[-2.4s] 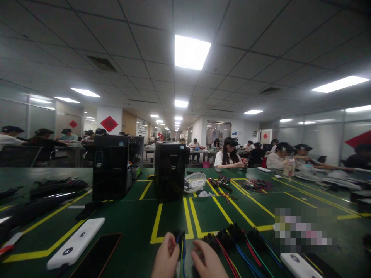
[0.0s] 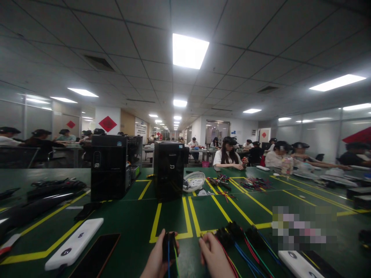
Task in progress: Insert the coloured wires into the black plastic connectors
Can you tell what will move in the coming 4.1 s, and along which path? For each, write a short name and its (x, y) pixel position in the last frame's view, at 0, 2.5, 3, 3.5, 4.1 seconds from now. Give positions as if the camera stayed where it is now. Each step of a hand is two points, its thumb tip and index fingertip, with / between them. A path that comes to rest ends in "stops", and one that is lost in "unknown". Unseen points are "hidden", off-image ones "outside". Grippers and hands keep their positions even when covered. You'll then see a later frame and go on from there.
black plastic connector with coloured wires: (169, 248) hidden (181, 251) (178, 249) (177, 249)
right hand: (201, 240)/(201, 246) (195, 242)/(197, 252) (189, 249)/(190, 261) (185, 250)/(182, 268) (185, 251)/(184, 272)

